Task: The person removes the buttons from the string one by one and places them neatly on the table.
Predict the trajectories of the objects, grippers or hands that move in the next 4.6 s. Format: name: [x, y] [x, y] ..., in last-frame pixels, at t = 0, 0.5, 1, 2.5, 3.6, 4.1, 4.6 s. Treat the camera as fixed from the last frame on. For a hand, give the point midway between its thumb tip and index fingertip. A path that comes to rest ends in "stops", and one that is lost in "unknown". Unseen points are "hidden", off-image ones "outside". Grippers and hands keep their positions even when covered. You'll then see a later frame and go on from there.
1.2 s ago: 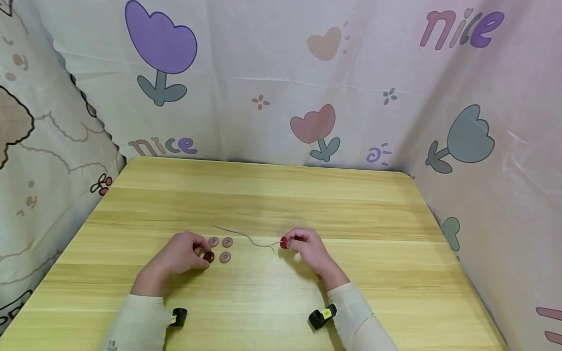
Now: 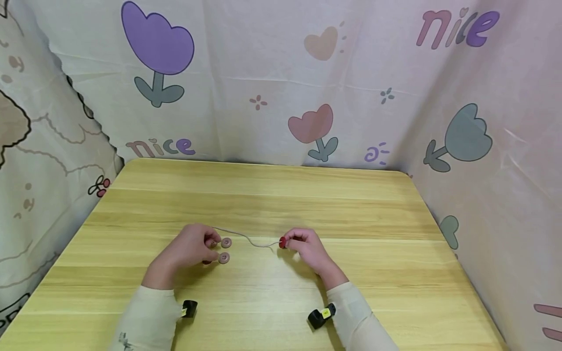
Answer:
bright red button: [282, 243] [282, 243] [282, 242] [282, 242] [272, 236] [262, 232] [253, 228]
thin string with needle: [250, 241] [252, 243] [265, 246] [276, 237] [278, 239] [271, 237] [267, 235]
left hand: [214, 255] [235, 246] [254, 246] [270, 241] [268, 244] [258, 238] [249, 234]

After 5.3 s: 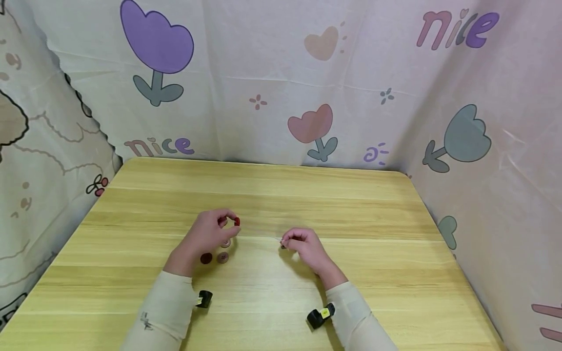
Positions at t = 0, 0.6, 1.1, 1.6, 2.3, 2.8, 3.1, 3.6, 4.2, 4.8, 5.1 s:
bright red button: [237, 221] [223, 220] [213, 218] [204, 218] [188, 219] [184, 226] [183, 236] [184, 248] [187, 255] stops
thin string with needle: [257, 233] [252, 232] [248, 232] [245, 232] [241, 232] [245, 241] stops
left hand: [232, 227] [217, 226] [207, 224] [197, 223] [182, 223] [178, 230] [177, 240] [178, 253] [180, 260] stops

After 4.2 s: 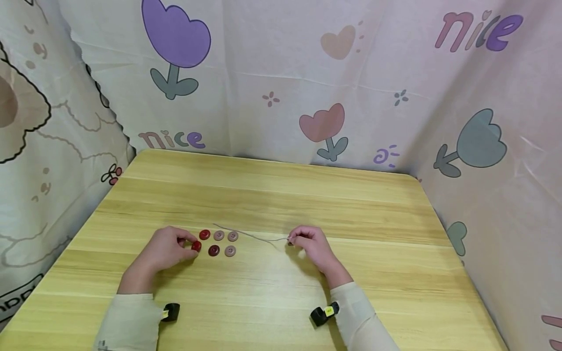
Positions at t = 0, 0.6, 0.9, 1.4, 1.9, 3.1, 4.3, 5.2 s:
thin string with needle: [254, 236] [254, 236] [254, 236] [254, 237] [257, 237] [285, 236] [281, 233] [280, 230]
left hand: [189, 252] [191, 255] [191, 253] [211, 238] [237, 234] [278, 243] [276, 235] [269, 234]

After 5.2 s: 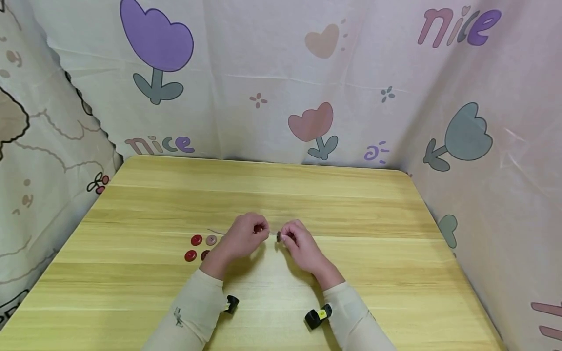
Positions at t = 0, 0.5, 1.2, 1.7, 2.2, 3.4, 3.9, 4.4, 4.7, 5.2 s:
dark brown button: [279, 237] [279, 237] [279, 237] [278, 237] [279, 237] [265, 233] [257, 230] [248, 228] [243, 226] [234, 223]
thin string with needle: [271, 232] [272, 233] [267, 236] [268, 236] [268, 236] [273, 236] [269, 235] [264, 234] [261, 233] [257, 232]
left hand: [261, 236] [264, 233] [271, 243] [272, 243] [274, 242] [261, 239] [252, 235] [243, 233] [236, 230] [227, 227]

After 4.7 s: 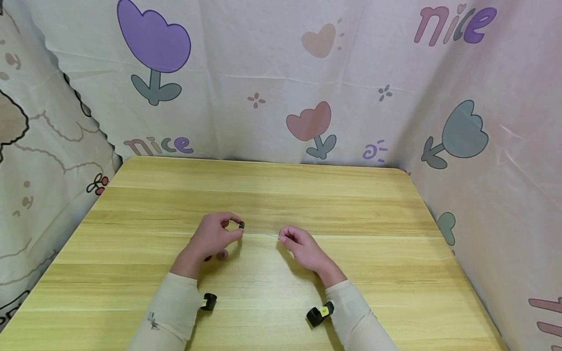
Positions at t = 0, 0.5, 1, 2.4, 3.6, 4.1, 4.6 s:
dark brown button: [241, 225] [233, 222] [222, 219] [196, 218] [182, 217] [183, 220] [199, 237]
thin string with needle: [260, 232] [256, 231] [251, 229] [241, 229] [237, 230] [240, 236] [241, 236]
left hand: [235, 230] [226, 226] [215, 224] [189, 220] [174, 219] [175, 224] [192, 242]

